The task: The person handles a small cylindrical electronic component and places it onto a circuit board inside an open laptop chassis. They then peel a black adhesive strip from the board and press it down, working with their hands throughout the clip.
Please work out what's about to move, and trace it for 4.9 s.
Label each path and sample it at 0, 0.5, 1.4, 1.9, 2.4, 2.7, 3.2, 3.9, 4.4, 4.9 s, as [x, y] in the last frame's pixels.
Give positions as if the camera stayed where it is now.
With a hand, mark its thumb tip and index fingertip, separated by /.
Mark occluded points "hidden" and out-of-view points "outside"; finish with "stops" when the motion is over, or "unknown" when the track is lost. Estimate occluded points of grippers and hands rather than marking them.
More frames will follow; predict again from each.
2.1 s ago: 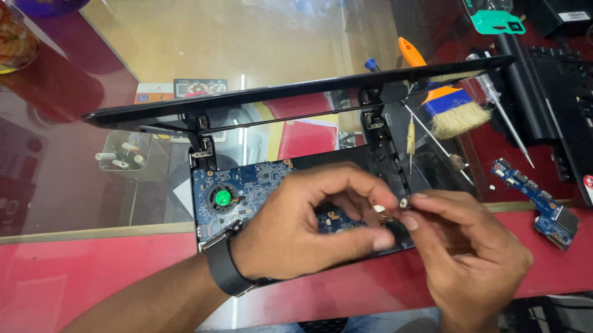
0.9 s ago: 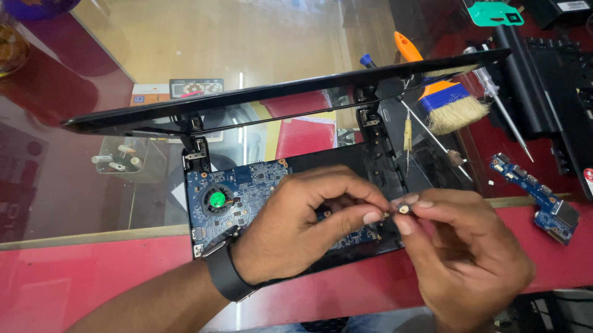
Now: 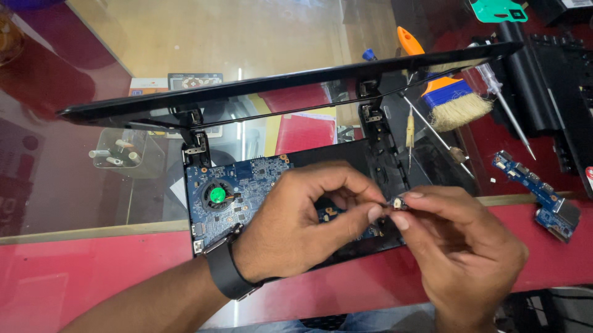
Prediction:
small round button component on tiny dark board: [397, 203] [390, 206] [381, 207] [389, 209] [382, 214] [380, 213] [381, 215] [391, 222] [391, 223] [382, 223]
tiny black and metal connector piece: [385, 205] [383, 206] hidden hidden hidden hidden hidden [378, 223] [380, 223] hidden
left hand: [379, 209]/[383, 206] [381, 212]/[377, 211] [377, 209]/[371, 209] [382, 216]/[381, 210] [367, 213]/[366, 213] [367, 210]/[361, 213] [368, 209]/[368, 217] [372, 214]/[372, 213] [375, 216]/[372, 215] [363, 220]/[361, 217]
right hand: [393, 213]/[411, 197] [388, 214]/[404, 203] [386, 219]/[390, 207] [391, 213]/[399, 203] [386, 218]/[391, 206] [386, 216]/[392, 206] [387, 217]/[391, 207] [400, 223]/[405, 212] [399, 227]/[404, 214] [389, 225]/[398, 210]

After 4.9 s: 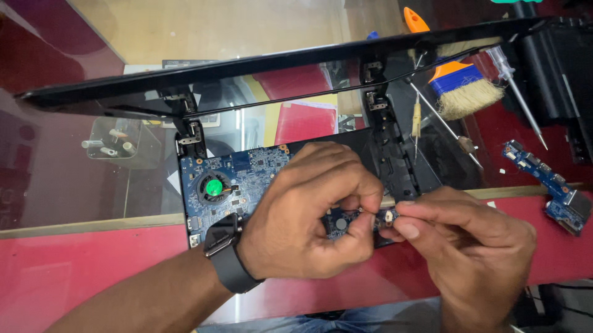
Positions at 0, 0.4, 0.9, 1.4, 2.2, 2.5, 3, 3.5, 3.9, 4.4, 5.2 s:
small round button component on tiny dark board: [388, 216] [386, 213] [386, 211] [383, 208] [403, 196] [406, 197] [404, 196] [413, 193] [407, 196] hidden hidden
left hand: [369, 215]/[368, 211] [372, 213]/[369, 210] [365, 217]/[366, 212] [368, 205]/[365, 207] [369, 204]/[367, 201] [367, 207]/[368, 203] [371, 200]/[370, 199] [380, 191]/[375, 184] [386, 202]/[385, 200] [382, 195]/[386, 213] [383, 209]/[384, 198]
right hand: [395, 218]/[405, 203] [394, 216]/[404, 199] [392, 214]/[404, 199] [391, 210]/[400, 197] [411, 193]/[415, 184] [419, 199]/[422, 187] [417, 196]/[418, 186] [423, 192]/[421, 181] [420, 196]/[413, 186] [398, 203]/[403, 194] [399, 203]/[402, 194]

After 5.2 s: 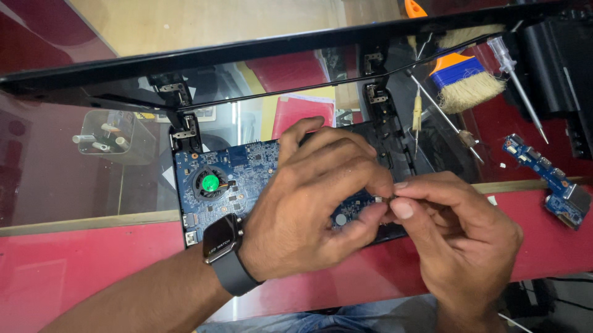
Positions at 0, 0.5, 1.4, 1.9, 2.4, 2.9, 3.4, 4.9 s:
small round button component on tiny dark board: hidden [396, 198] [390, 200] [389, 199] [390, 199] [390, 198] stops
left hand: [384, 205]/[385, 194] [380, 208]/[376, 202] [377, 197]/[373, 197] [376, 194]/[374, 196] [377, 198]/[377, 198] [384, 201]/[377, 196] [377, 197]/[376, 193] [369, 205]/[366, 198]
right hand: [399, 198]/[402, 190] [400, 213]/[406, 190] [386, 210]/[412, 188] [384, 209]/[409, 187] [387, 208]/[412, 187] [389, 202]/[410, 190] [389, 199]/[398, 190] [383, 205]/[409, 186]

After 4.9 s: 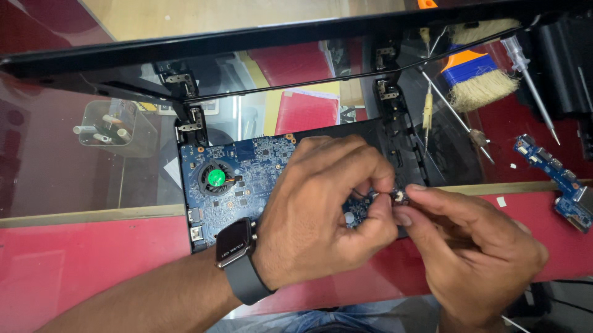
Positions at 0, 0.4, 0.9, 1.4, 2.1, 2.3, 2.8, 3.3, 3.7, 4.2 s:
small round button component on tiny dark board: [399, 197] [398, 195] [410, 200] [416, 208] [424, 220] [425, 222] [422, 227] [520, 198] [555, 197] [471, 196]
tiny black and metal connector piece: hidden hidden [401, 199] [404, 206] [408, 220] [408, 223] [407, 224] [375, 135] [359, 116] [408, 185]
left hand: [385, 203]/[382, 196] [387, 201]/[381, 196] [394, 194]/[395, 202] [396, 201]/[402, 205] [400, 213]/[408, 218] [400, 215]/[410, 220] [402, 217]/[410, 222] [360, 141]/[371, 130] [345, 123]/[356, 103] [411, 195]/[384, 194]
right hand: [394, 203]/[422, 185] [397, 201]/[418, 189] [405, 200]/[433, 189] [414, 209]/[441, 198] [427, 227]/[448, 204] [429, 231]/[451, 209] [425, 236]/[447, 211] [514, 204]/[533, 196] [550, 206]/[575, 190] [469, 199]/[492, 186]

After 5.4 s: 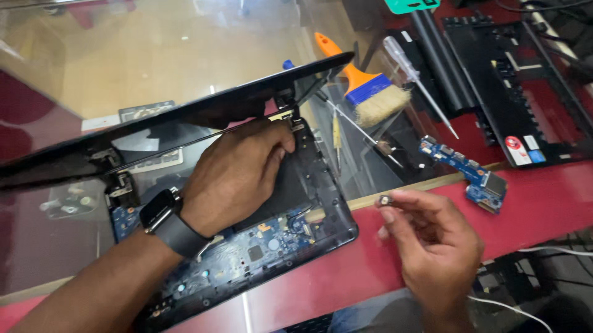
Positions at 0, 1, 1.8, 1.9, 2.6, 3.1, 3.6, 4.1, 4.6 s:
small round button component on tiny dark board: [384, 200] [380, 201] [377, 201] [375, 201] [374, 202] [372, 203] [371, 203] [367, 207] [326, 132]
left hand: [276, 154]/[288, 150] [262, 167]/[264, 164] [273, 193]/[270, 189] [274, 187]/[269, 189] [262, 188]/[266, 186] [260, 195]/[266, 190] [261, 205]/[271, 195] [295, 160]/[297, 163] [293, 146]/[301, 148]
right hand: [386, 209]/[397, 194] [381, 208]/[391, 193] [378, 211]/[386, 194] [378, 211]/[385, 196] [375, 213]/[382, 196] [376, 214]/[381, 197] [373, 215]/[378, 198] [370, 220]/[375, 201] [331, 139]/[330, 128]

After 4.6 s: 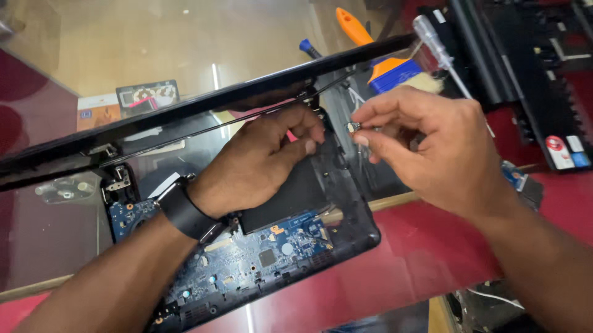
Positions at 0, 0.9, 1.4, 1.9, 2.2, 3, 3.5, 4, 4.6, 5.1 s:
small round button component on tiny dark board: [353, 127] [329, 148] [329, 148] [330, 147] [332, 146] [365, 137] [352, 153] [340, 160] [352, 197] [354, 218]
left hand: [312, 141]/[321, 143] [311, 140]/[320, 148] [310, 143]/[321, 147] [311, 144]/[319, 147] [311, 144]/[319, 148] [315, 184]/[329, 193] [234, 218]/[261, 230] [246, 217]/[236, 228] [315, 213]/[318, 202] [321, 227]/[327, 225]
right hand: [358, 136]/[358, 123] [334, 157]/[335, 140] [335, 157]/[335, 140] [335, 158]/[332, 139] [339, 153]/[332, 138] [367, 139]/[370, 123] [355, 155]/[355, 141] [344, 167]/[343, 150] [358, 204]/[357, 181] [356, 222]/[356, 194]

